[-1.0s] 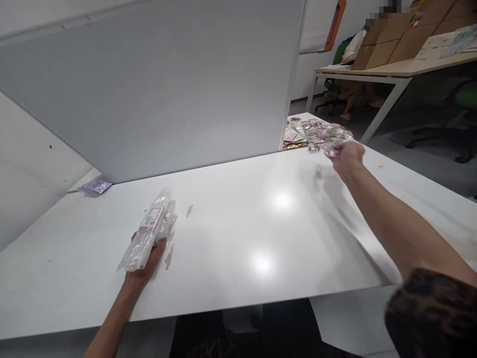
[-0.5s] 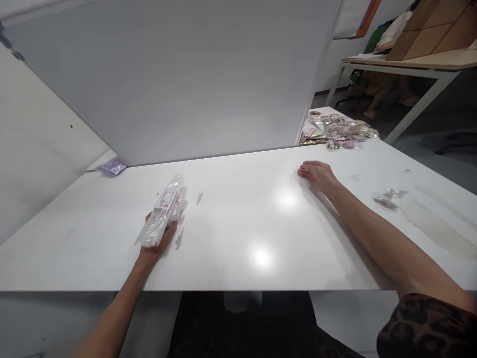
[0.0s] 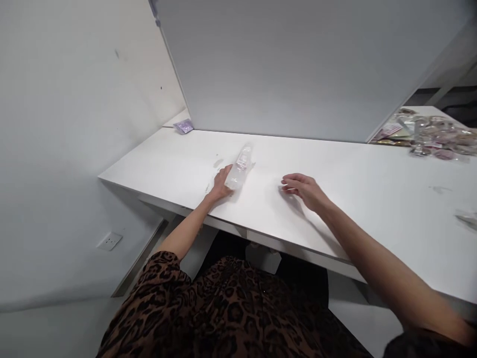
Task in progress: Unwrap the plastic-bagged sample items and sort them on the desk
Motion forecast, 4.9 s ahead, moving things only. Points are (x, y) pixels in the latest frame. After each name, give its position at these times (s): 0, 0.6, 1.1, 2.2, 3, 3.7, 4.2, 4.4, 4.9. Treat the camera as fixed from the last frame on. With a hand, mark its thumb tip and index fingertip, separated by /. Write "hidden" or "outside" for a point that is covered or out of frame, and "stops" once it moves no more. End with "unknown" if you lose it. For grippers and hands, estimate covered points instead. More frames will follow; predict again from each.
clear outer plastic bag: (239, 168) (264, 183) (284, 175) (269, 175) (259, 167) (228, 154) (149, 156) (144, 169) (151, 168)
left hand: (236, 186)/(235, 165) (252, 182)/(253, 171) (248, 167)/(247, 161) (260, 155)/(265, 157) (243, 148)/(254, 145) (197, 131)/(208, 134) (99, 150)/(110, 149) (124, 177)/(126, 176) (166, 172)/(150, 161)
right hand: (281, 179)/(285, 179) (264, 177)/(276, 170) (282, 171)/(294, 165) (287, 166)/(294, 163) (292, 165)/(293, 161) (281, 172)/(283, 164) (277, 182)/(275, 182) stops

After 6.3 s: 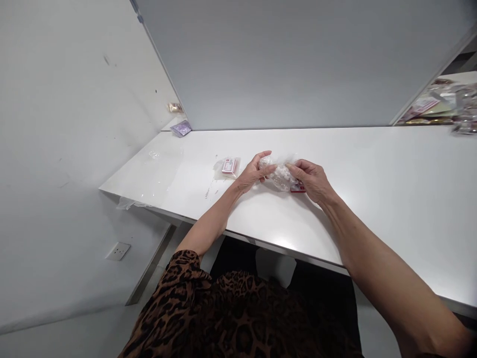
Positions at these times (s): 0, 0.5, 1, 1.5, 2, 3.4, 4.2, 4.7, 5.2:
crumpled clear plastic bag: (279, 174) (299, 157) (289, 159) (322, 163) (302, 167) (282, 151) (286, 162) (269, 166) (269, 133)
small packet of gold items: hidden hidden hidden hidden hidden hidden (279, 155) (287, 168) (287, 159)
left hand: (277, 164)/(272, 153) (281, 177)/(275, 161) (272, 161)/(267, 158) (232, 141)/(266, 150) (296, 185)/(296, 176) (251, 125)/(261, 118) (274, 132)/(271, 149) (289, 116)/(279, 139) (263, 39)/(278, 69)
right hand: (287, 165)/(294, 173) (331, 143)/(324, 151) (308, 150)/(312, 157) (357, 141)/(350, 146) (312, 144)/(312, 154) (301, 163)/(304, 159) (311, 149)/(312, 153) (316, 146)/(317, 146) (318, 145)/(316, 150)

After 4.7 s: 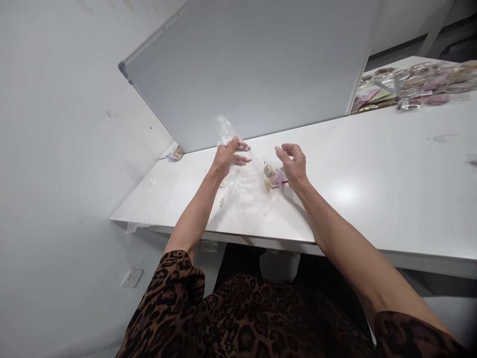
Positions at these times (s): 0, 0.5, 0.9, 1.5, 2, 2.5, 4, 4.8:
crumpled clear plastic bag: (242, 171) (229, 146) (213, 130) (140, 181) (160, 201) stops
folded clear plastic bag: (216, 180) (216, 180) (216, 180) (216, 180) (216, 180) (216, 180) (256, 167) (260, 170)
small packet of gold items: (268, 170) (261, 162) (244, 185) stops
small packet of gold items: (268, 185) (270, 184) (270, 184) (270, 184) (266, 186) hidden (320, 174) (320, 174)
left hand: (244, 130)/(245, 148) (203, 90)/(225, 101) (187, 88)/(201, 97) (130, 180)/(127, 175) (143, 200)/(116, 209) (158, 189)/(132, 183) (260, 174)/(251, 159) (253, 181)/(258, 169)
right hand: (276, 148)/(281, 147) (277, 146)/(281, 150) (278, 149)/(282, 152) (273, 157)/(282, 159) (260, 183)/(262, 175) (257, 183)/(258, 173) (260, 151)/(260, 161) (262, 156)/(265, 158)

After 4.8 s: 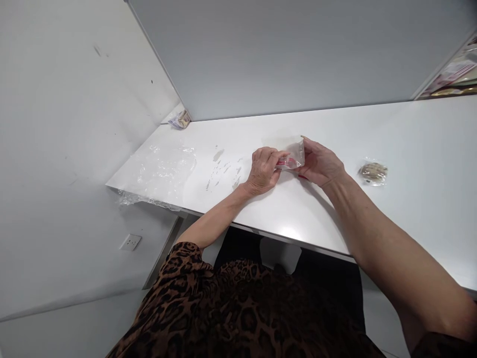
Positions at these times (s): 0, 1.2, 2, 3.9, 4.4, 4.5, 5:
folded clear plastic bag: (288, 155) (290, 143) (277, 152) (195, 127) (171, 179) (160, 176) (160, 176)
left hand: (275, 167)/(286, 154) (273, 149)/(252, 138) (245, 135)/(251, 141) (173, 139)/(174, 138) (132, 166)/(134, 169) (135, 168)/(125, 172) (226, 150)/(206, 132)
right hand: (299, 138)/(301, 141) (326, 121)/(315, 133) (327, 119)/(320, 130) unknown

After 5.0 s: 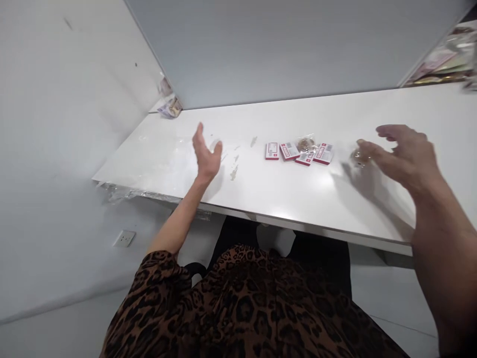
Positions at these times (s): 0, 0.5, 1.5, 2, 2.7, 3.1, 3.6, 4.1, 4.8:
small packet of gold items: (305, 145) (305, 145) (321, 129) (449, 122) hidden hidden hidden hidden hidden
small packet of gold items: (361, 156) (368, 151) (321, 126) (463, 114) hidden hidden hidden hidden hidden
red and white label stack: (323, 153) (323, 153) (323, 153) (323, 153) (323, 153) (326, 150) (340, 160) (322, 159) (296, 157)
left hand: (224, 137)/(201, 118) (275, 141)/(270, 126) (285, 143)/(282, 134) (276, 145)/(274, 133) (278, 146)/(273, 140) (287, 152)/(277, 143) stops
right hand: (360, 144)/(370, 133) (354, 161)/(367, 138) (316, 139)/(322, 133) (427, 128)/(441, 118) (426, 73)/(430, 70) (324, 164)/(316, 148) (333, 170)/(349, 158) unknown

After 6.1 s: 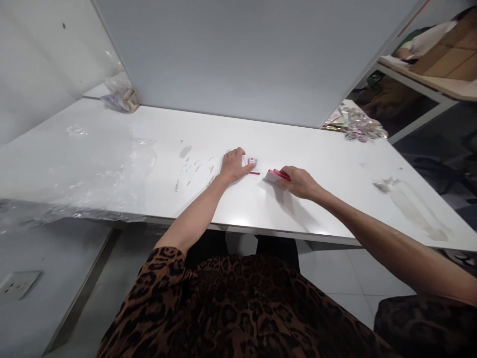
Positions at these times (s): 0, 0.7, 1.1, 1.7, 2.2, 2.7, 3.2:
red and white label stack: (276, 177) (354, 134) hidden hidden hidden hidden hidden
red and white label stack: (277, 180) (354, 138) hidden hidden hidden hidden hidden
red and white label stack: (253, 165) (253, 165) (253, 165) (256, 164) (258, 172) (248, 171) (260, 181)
red and white label stack: (244, 161) (244, 161) (244, 161) (244, 161) (244, 164) (247, 163) (264, 171)
left hand: (253, 164)/(246, 156) (251, 164)/(242, 159) (250, 165)/(242, 160) (254, 165)/(246, 158) (241, 151)/(245, 146) (248, 144)/(252, 144) (266, 155)/(266, 151)
right hand: (278, 181)/(280, 181) (343, 131)/(352, 132) (330, 115)/(339, 116) (258, 171)/(255, 159) (255, 167)/(263, 166) (242, 164)/(253, 164) (256, 171)/(263, 170)

